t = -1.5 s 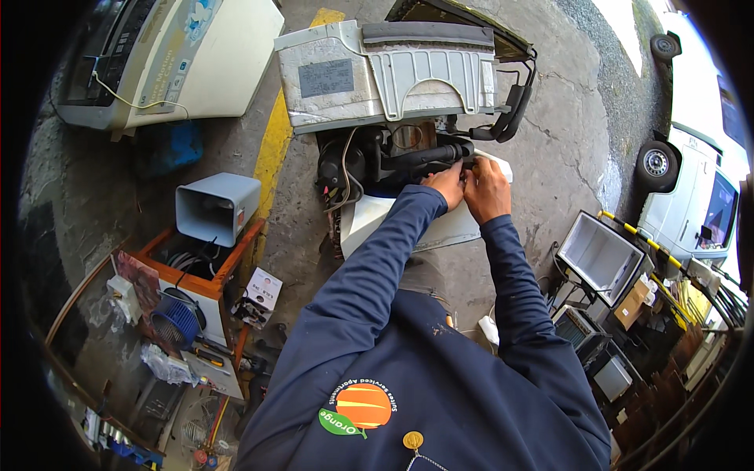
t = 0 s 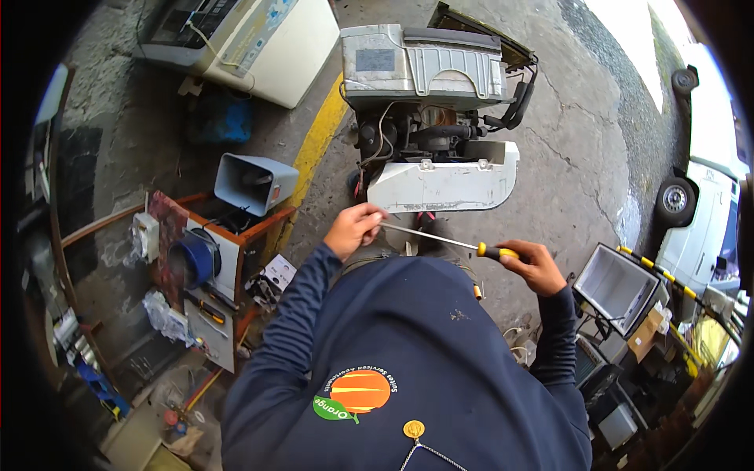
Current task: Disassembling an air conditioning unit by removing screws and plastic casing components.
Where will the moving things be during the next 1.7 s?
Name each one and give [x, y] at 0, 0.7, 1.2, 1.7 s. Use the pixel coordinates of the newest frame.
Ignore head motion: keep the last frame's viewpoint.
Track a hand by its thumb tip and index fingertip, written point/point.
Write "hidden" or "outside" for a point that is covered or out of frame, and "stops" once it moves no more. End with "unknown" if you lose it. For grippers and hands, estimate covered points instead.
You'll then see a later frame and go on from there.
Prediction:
long screwdriver with yellow and black handle: [462, 245] [377, 239] [193, 393] [182, 407]
left hand: [377, 218]/[385, 218] [291, 325]/[295, 324] [242, 338]/[246, 338] [250, 331]/[254, 332]
right hand: [506, 259]/[503, 251] [386, 228]/[383, 216] [141, 462]/[142, 449] outside/[156, 464]

